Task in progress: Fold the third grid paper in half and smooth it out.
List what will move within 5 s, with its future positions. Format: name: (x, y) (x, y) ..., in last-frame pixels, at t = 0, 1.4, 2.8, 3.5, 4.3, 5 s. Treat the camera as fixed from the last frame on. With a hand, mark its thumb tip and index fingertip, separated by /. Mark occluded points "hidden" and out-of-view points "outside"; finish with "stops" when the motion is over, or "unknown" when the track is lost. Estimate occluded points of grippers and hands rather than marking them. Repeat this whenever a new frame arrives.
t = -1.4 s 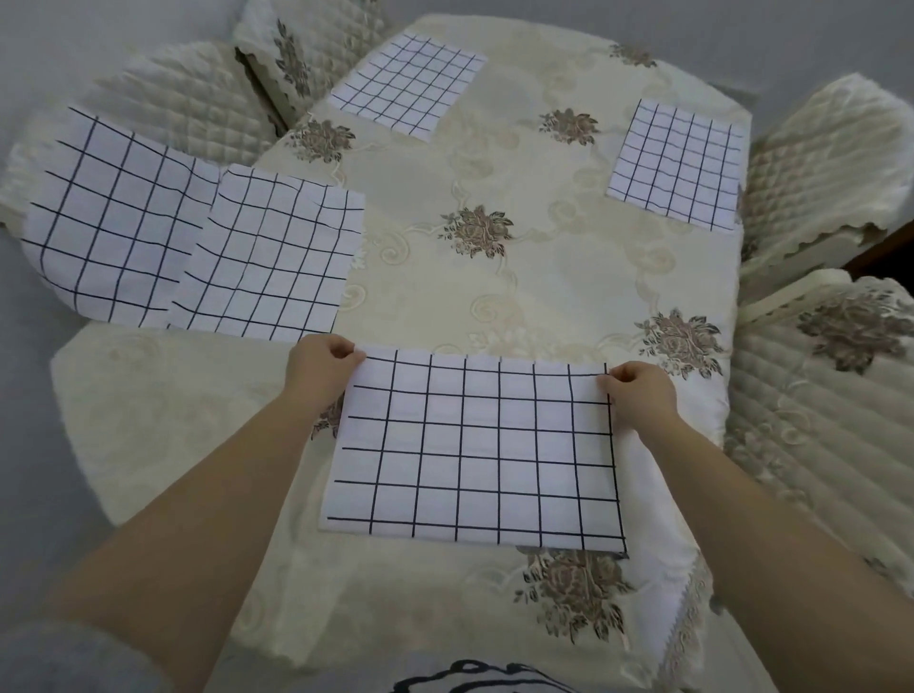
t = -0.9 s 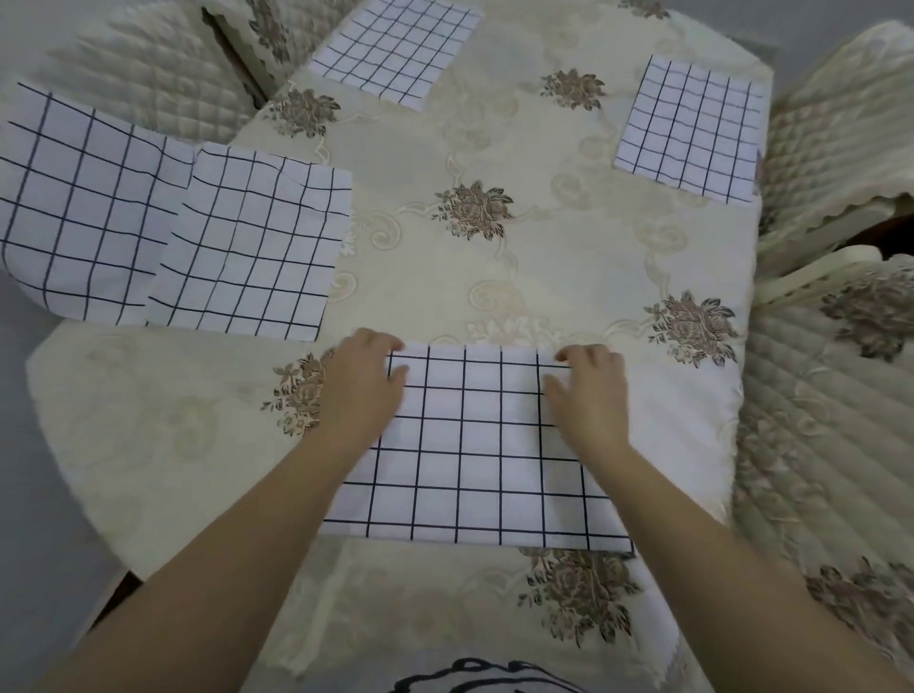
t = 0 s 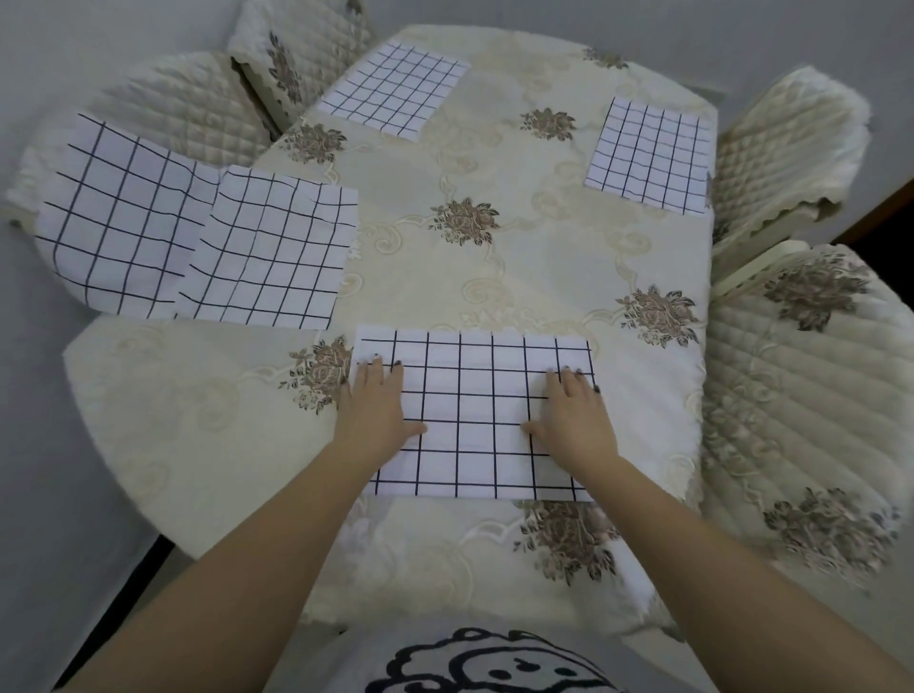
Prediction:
white grid paper: (474, 410) (474, 419) (493, 423) (522, 413) (605, 390) (602, 393)
left hand: (427, 420)/(397, 357) (354, 474)/(327, 438) (366, 440)/(381, 451) (407, 447)/(409, 449) (567, 472)/(566, 469) (575, 471)/(569, 474)
right hand: (523, 417)/(553, 367) (578, 480)/(599, 444) (651, 395)/(627, 409) (608, 354)/(619, 359) (646, 279)/(646, 279) (641, 289)/(641, 289)

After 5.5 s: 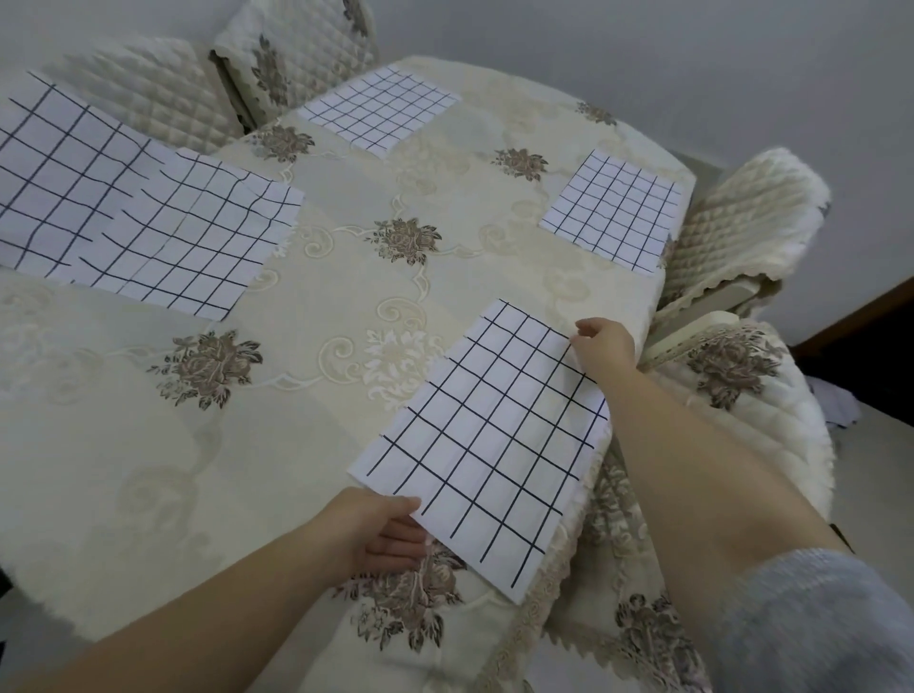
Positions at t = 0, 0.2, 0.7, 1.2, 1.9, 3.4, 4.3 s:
white grid paper: (490, 434) (498, 433) (509, 429) (507, 438) (500, 427) (503, 408) (514, 397)
left hand: (425, 505)/(416, 530) (406, 471)/(400, 510) (410, 360)/(407, 365) (422, 396)/(413, 397) (412, 410)/(400, 406) (415, 384)/(409, 388) (405, 351)/(403, 373)
right hand: (576, 335)/(579, 323) (588, 337)/(593, 328) (579, 457)/(589, 454) (560, 516)/(560, 517) (552, 491)/(558, 513) (562, 472)/(561, 486) (575, 483)/(562, 495)

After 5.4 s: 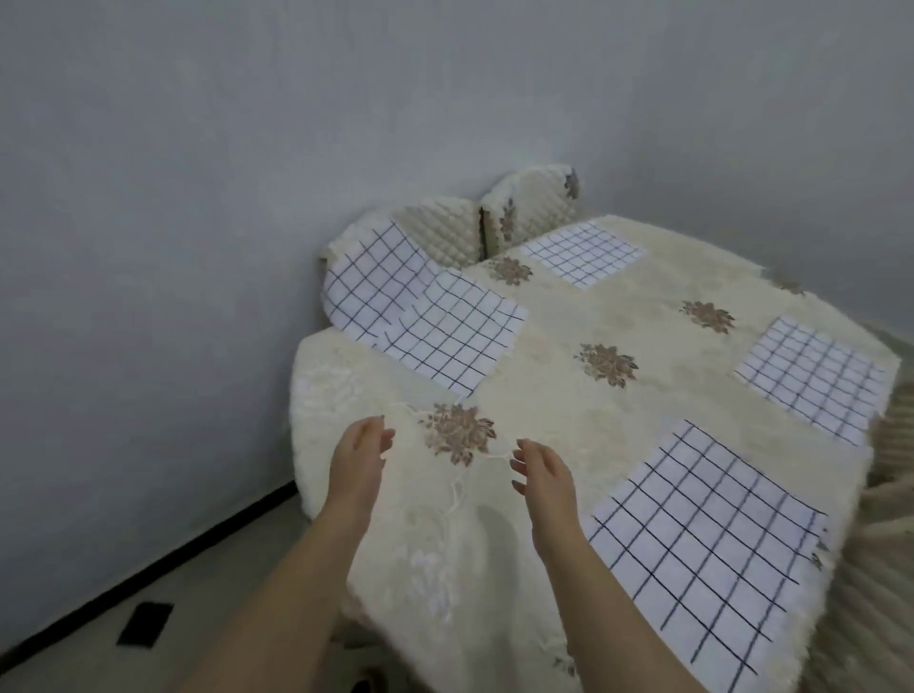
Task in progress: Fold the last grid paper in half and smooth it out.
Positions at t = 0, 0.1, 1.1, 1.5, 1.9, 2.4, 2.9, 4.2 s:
white grid paper: (417, 307) (417, 307) (417, 307) (417, 307) (417, 307) (417, 307) (425, 321) (475, 307)
left hand: (379, 418)/(391, 420) (333, 430)/(346, 431) (142, 396)/(158, 399) (211, 358)/(221, 361) (294, 323)/(303, 326) (308, 283)/(310, 280) (332, 283)/(334, 285) (421, 213)/(420, 218)
right hand: (525, 442)/(513, 444) (482, 439)/(470, 446) (259, 388)/(251, 387) (315, 373)/(313, 369) (376, 357)/(375, 355) (371, 310)/(374, 309) (306, 290)/(341, 272) (448, 223)/(443, 213)

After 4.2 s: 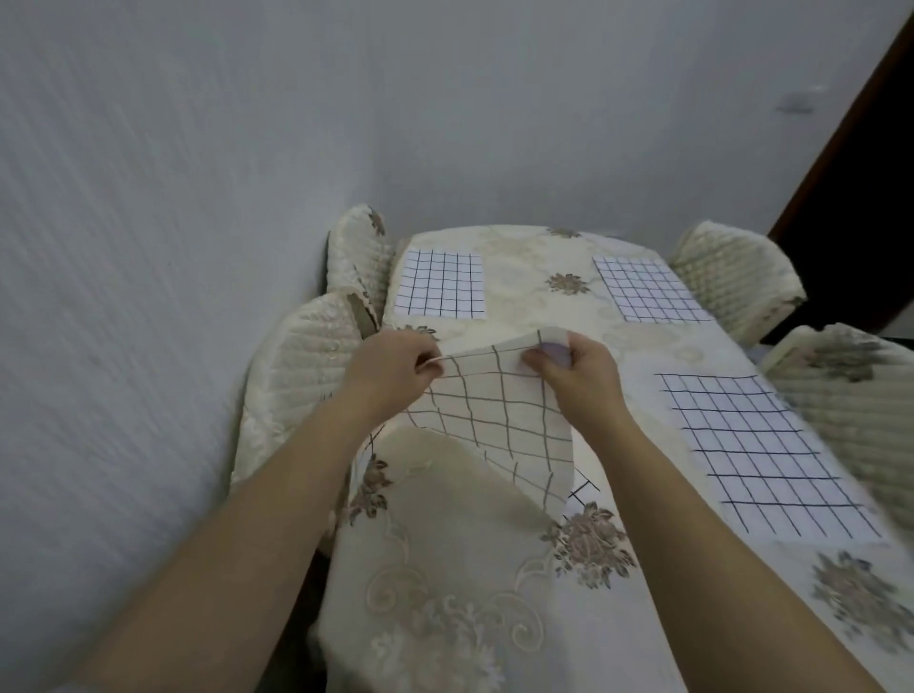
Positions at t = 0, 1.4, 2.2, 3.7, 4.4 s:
white grid paper: (486, 407) (536, 324) (522, 438) (511, 457) (512, 448)
left hand: (443, 356)/(436, 361) (400, 146)/(398, 153) (439, 303)/(429, 309) (458, 400)/(460, 392) (471, 560)/(477, 510)
right hand: (525, 352)/(524, 346) (747, 153)/(741, 160) (641, 316)/(650, 331) (583, 418)/(583, 405) (543, 569)/(542, 521)

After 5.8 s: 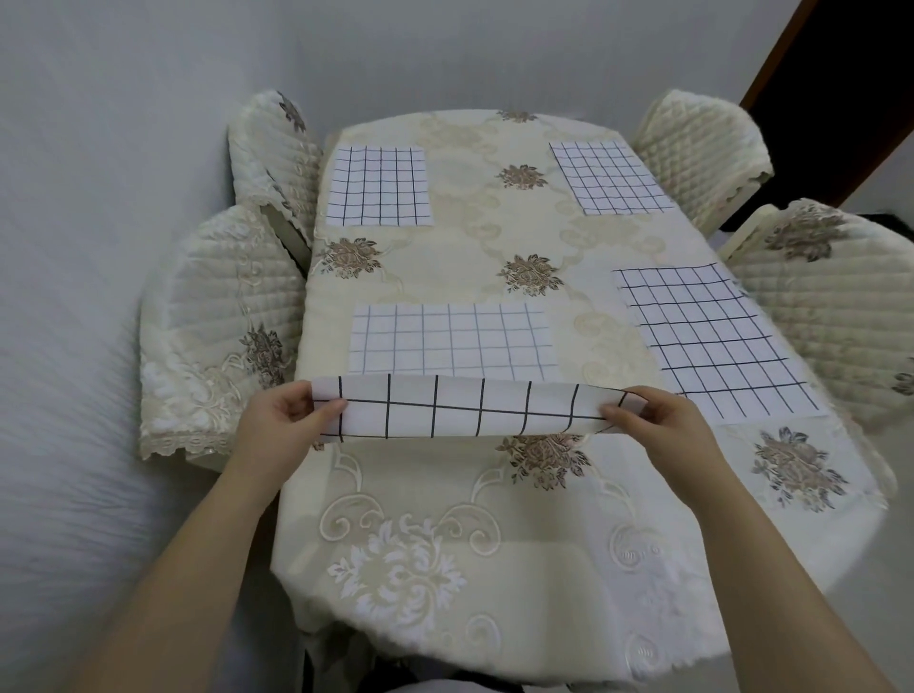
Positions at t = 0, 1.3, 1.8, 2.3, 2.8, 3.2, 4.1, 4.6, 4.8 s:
white grid paper: (460, 374) (453, 392) stops
left hand: (344, 402)/(347, 392) (350, 352)/(341, 360) (350, 347)/(344, 350) (378, 369)/(372, 356) (444, 439)/(447, 414) (433, 464)/(421, 427) (456, 488)/(444, 449) (421, 476)/(394, 452) (447, 440)/(443, 419)
right hand: (605, 408)/(600, 407) (546, 346)/(554, 358) (541, 341)/(541, 350) (515, 369)/(519, 355) (453, 455)/(452, 438) (503, 448)/(508, 419) (465, 489)/(481, 443) (516, 468)/(541, 438) (465, 445)/(462, 412)

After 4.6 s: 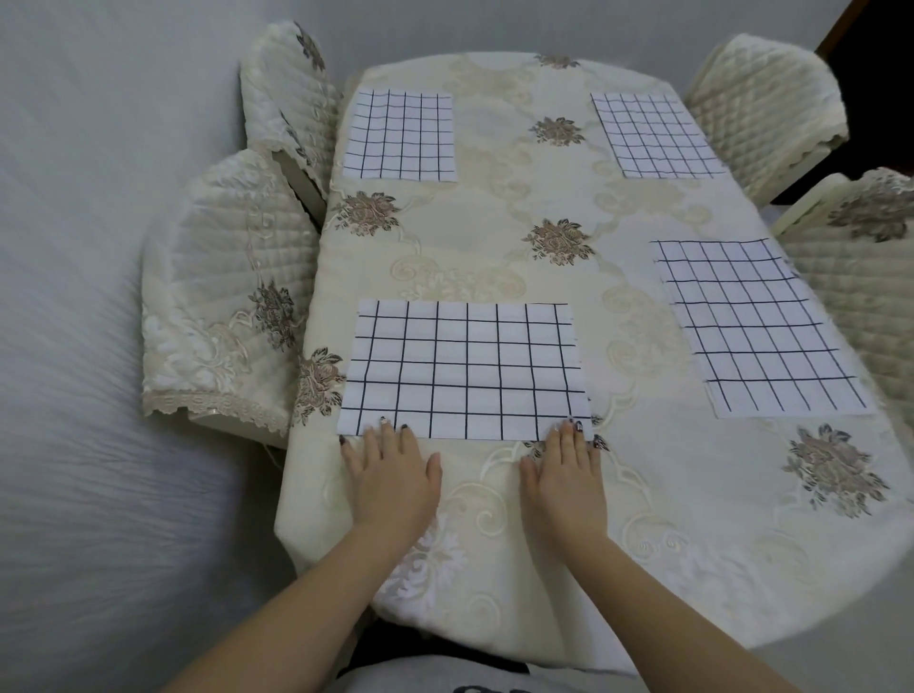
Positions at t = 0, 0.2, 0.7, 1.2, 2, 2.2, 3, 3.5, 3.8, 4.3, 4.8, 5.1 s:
white grid paper: (467, 367) (467, 366) (466, 366) (467, 365) (476, 369) (477, 361) (483, 361) (487, 358) (480, 347) (422, 302) (388, 311) (389, 319)
left hand: (430, 451)/(403, 422) (459, 415)/(456, 392) (443, 404)/(434, 370) (396, 399)/(377, 366) (350, 412)/(356, 413) (386, 424)/(386, 426) (374, 364)/(387, 371) (382, 352)/(383, 355) (370, 365)/(369, 362) (353, 384)/(353, 387) (364, 380)/(366, 388) (363, 380)/(366, 385)
right hand: (529, 449)/(558, 419) (477, 422)/(476, 386) (482, 405)/(489, 373) (531, 399)/(560, 368) (432, 437)/(406, 457) (433, 434)/(416, 445) (625, 361)/(597, 370) (585, 326)/(585, 328) (563, 300)/(569, 292) (452, 203)/(456, 201) (385, 212)/(386, 211) (384, 224)/(389, 222)

